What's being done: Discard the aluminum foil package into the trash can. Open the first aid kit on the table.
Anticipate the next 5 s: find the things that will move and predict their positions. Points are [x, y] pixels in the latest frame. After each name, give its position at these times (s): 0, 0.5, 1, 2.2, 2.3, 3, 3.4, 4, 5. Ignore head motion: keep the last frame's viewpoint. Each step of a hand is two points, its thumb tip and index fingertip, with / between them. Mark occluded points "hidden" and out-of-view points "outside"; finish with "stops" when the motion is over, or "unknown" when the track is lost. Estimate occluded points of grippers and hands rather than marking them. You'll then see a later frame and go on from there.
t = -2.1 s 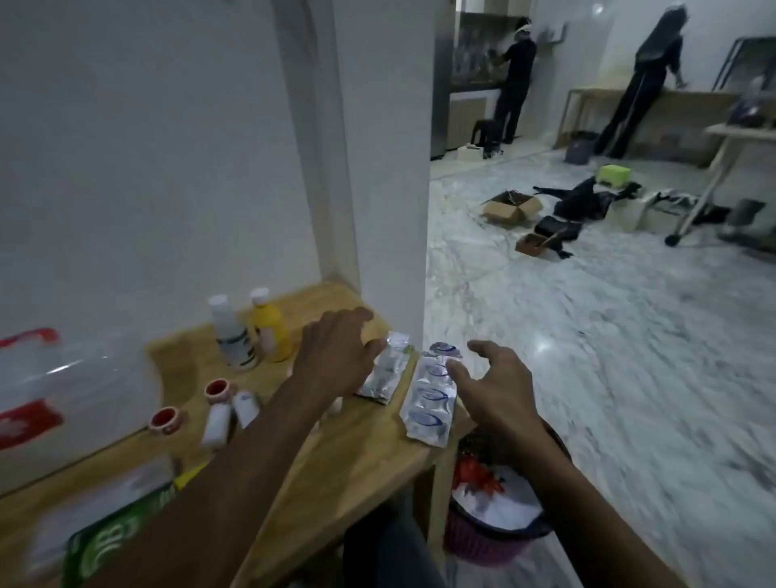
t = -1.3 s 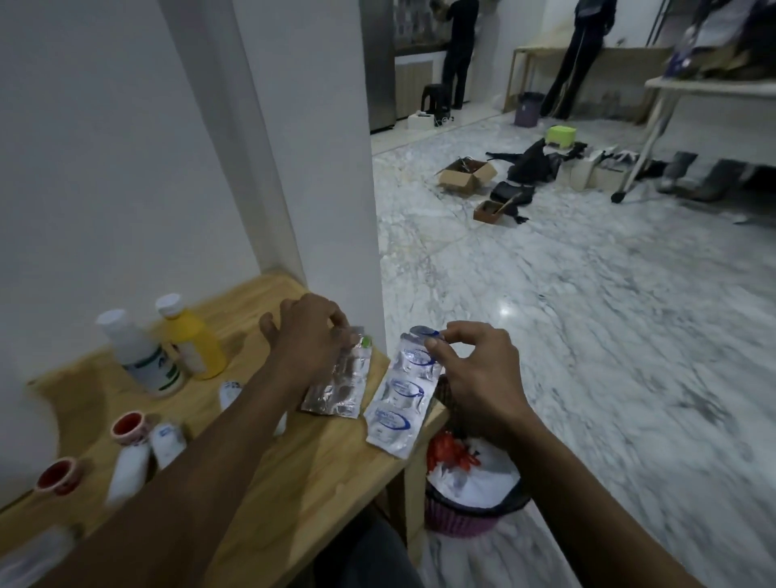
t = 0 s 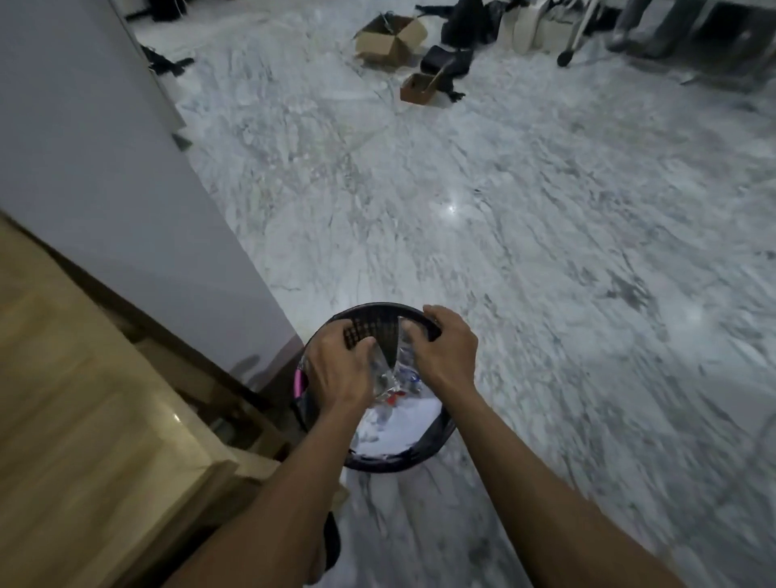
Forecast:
silver foil blister pack: [382, 378] [397, 418] [397, 418] hidden hidden hidden hidden hidden hidden
foil pack with blue ovals: [407, 361] [414, 399] [414, 399] hidden hidden hidden hidden hidden hidden
left hand: [369, 338]/[356, 330] [371, 338]/[348, 319] [378, 289]/[342, 263] unknown
right hand: [410, 321]/[418, 315] [410, 324]/[426, 312] [438, 270]/[445, 257] unknown

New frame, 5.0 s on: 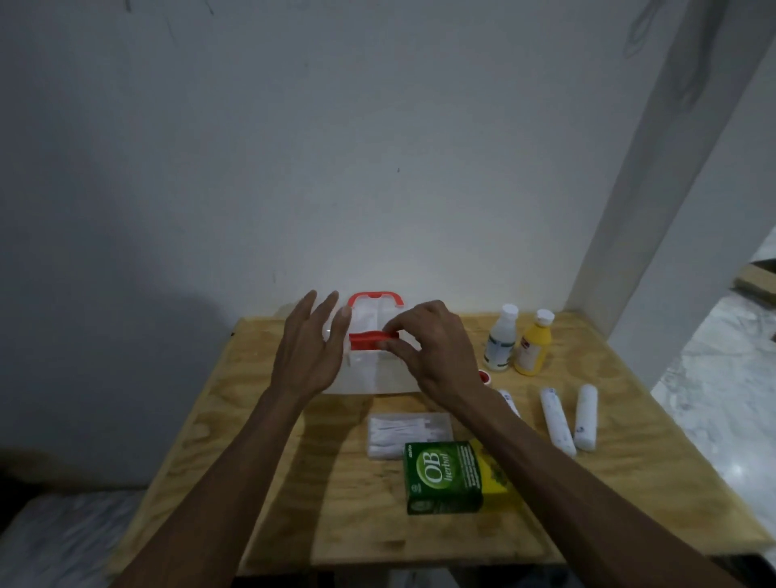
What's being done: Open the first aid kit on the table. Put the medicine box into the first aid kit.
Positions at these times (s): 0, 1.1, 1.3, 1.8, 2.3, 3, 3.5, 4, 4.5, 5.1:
clear first aid kit with red latch: [375, 347] [373, 347] [378, 339] [382, 324] stops
green and yellow medicine box: [460, 475] [460, 475] [460, 475] [460, 475] [460, 475] [460, 475] [460, 475] [462, 468] [438, 302] [409, 333]
left hand: [344, 311]/[334, 290] [320, 319]/[288, 303] [340, 310]/[303, 290] [364, 311]/[330, 293] [364, 313]/[332, 294] [360, 321]/[338, 299] [350, 323]/[347, 304] [350, 324]/[351, 305] [356, 323]/[356, 307] [356, 321]/[355, 305]
right hand: [382, 338]/[388, 331] [385, 296]/[390, 286] [384, 239]/[390, 230] [384, 192]/[390, 186] [389, 190]/[389, 187] [447, 358]/[446, 332] [474, 486]/[463, 435] [471, 487]/[461, 428] [442, 304]/[445, 269] [397, 329]/[397, 295]

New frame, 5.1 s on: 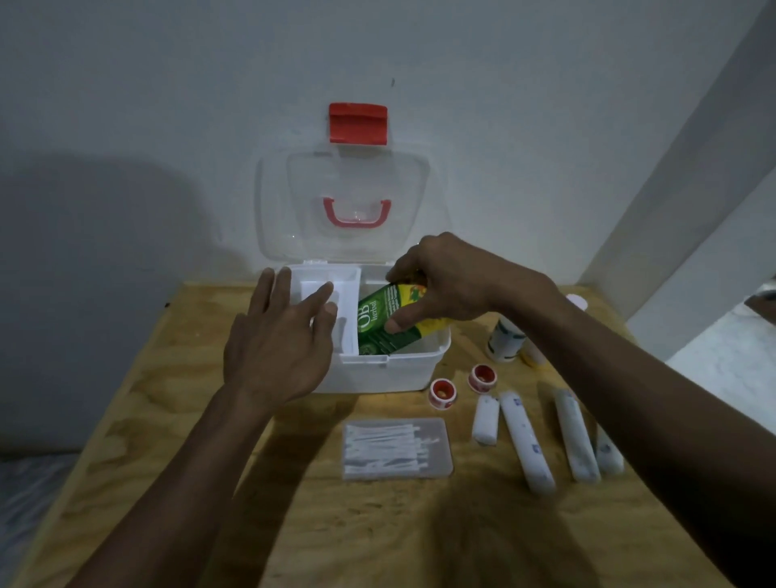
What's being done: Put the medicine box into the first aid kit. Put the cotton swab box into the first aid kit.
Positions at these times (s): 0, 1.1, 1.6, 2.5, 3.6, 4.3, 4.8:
green and yellow medicine box: [398, 316] [381, 337] [372, 342] stops
clear cotton swab box: [396, 447] [396, 447] [396, 447] [396, 447] [392, 447] [423, 297] [392, 301]
right hand: [384, 318]/[384, 267] [381, 302]/[368, 296] [345, 284]/[351, 257] [352, 287]/[356, 260] [397, 478]/[397, 416] [429, 317]/[437, 263] [390, 319]/[393, 275]

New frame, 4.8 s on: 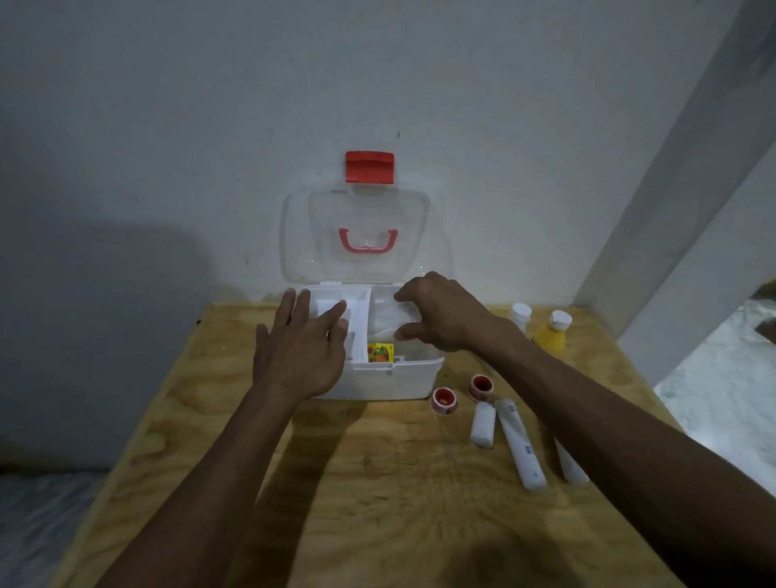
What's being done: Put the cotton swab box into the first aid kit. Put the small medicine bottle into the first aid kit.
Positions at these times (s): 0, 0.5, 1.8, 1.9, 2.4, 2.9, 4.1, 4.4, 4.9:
clear cotton swab box: [398, 318] [389, 326] [380, 322] [377, 321] [378, 319] [378, 327] [388, 329] stops
left hand: [340, 319]/[339, 296] [342, 321]/[340, 296] [343, 320]/[341, 295] [344, 320]/[341, 296] [343, 321]/[340, 296] [345, 319]/[342, 296] [343, 320]/[341, 298] [342, 318]/[342, 299] [398, 351]/[377, 334]
right hand: [396, 332]/[399, 294] [387, 341]/[384, 306] [386, 308]/[379, 279] [384, 317]/[376, 285] [384, 300]/[379, 279] [374, 288]/[370, 272] [391, 283]/[386, 270] [446, 291]/[435, 281] [502, 376]/[506, 362]

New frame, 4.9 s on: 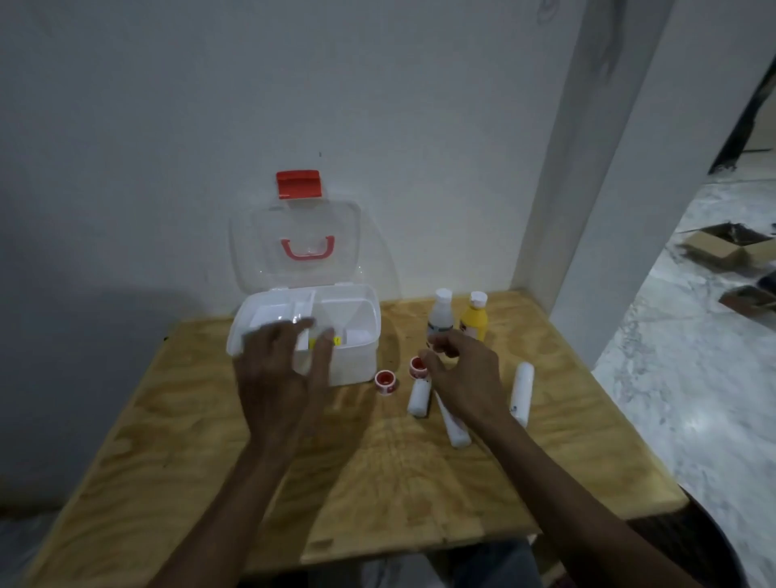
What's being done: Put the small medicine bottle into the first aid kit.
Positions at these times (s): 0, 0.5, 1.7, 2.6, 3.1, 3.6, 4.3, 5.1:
small red and white roll: [386, 381] [386, 381] [376, 395] [248, 306] [258, 310] [259, 315] stops
small red and white roll: [418, 366] [418, 366] [408, 367] [291, 293] [275, 300] [276, 309] stops
left hand: [320, 335]/[306, 325] [395, 385]/[393, 379] [379, 391]/[378, 392] [249, 304]/[244, 305] [254, 312]/[251, 304] [262, 315]/[255, 311] [253, 312]/[251, 305] [434, 304]/[427, 272]
right hand: [425, 351]/[431, 340] [408, 360]/[411, 364] [400, 369]/[412, 374] [279, 303]/[288, 295] [267, 306]/[272, 298] [267, 313]/[273, 305] [267, 310]/[274, 297] [486, 293]/[495, 278]

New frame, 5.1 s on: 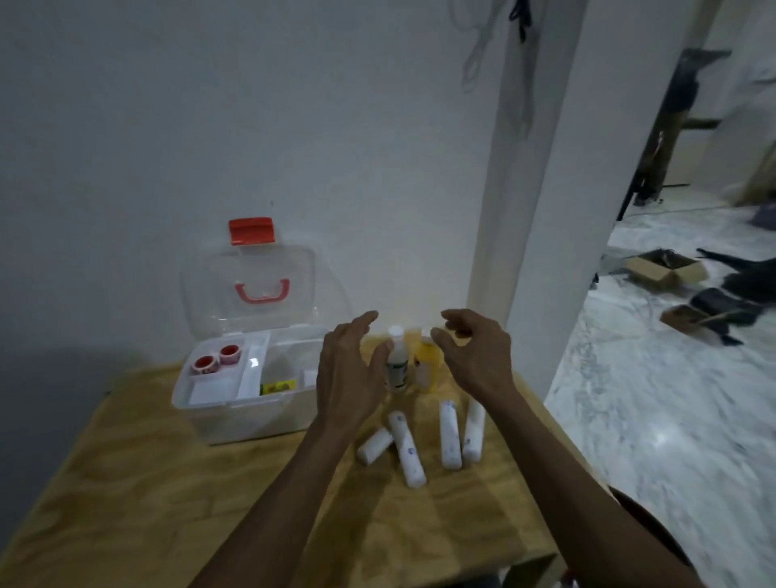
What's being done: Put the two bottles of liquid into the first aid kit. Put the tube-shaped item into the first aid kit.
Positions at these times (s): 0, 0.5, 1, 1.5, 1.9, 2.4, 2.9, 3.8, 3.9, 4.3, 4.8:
white bottle with green label: [396, 360] [401, 359] [402, 358] [323, 313] [281, 318] [296, 344] [298, 348] [289, 354] stops
yellow bottle with white cap: [427, 360] [426, 361] [428, 358] [375, 320] [314, 333] [313, 350] [310, 357] stops
left hand: [384, 342]/[377, 312] [402, 342]/[396, 325] [400, 339]/[395, 324] [317, 281]/[306, 264] [279, 288]/[275, 277] [302, 313]/[300, 305] [304, 329]/[305, 324] [288, 337]/[296, 319] [286, 330]/[289, 311] [348, 387]/[346, 370] [382, 435]/[381, 463]
right hand: [434, 329]/[442, 314] [423, 340]/[432, 325] [430, 334]/[436, 322] [379, 288]/[384, 277] [315, 306]/[321, 294] [314, 326]/[317, 315] [305, 342]/[308, 336] [313, 349]/[321, 334] [331, 346]/[336, 332] [403, 397]/[408, 386] [402, 428]/[410, 448]

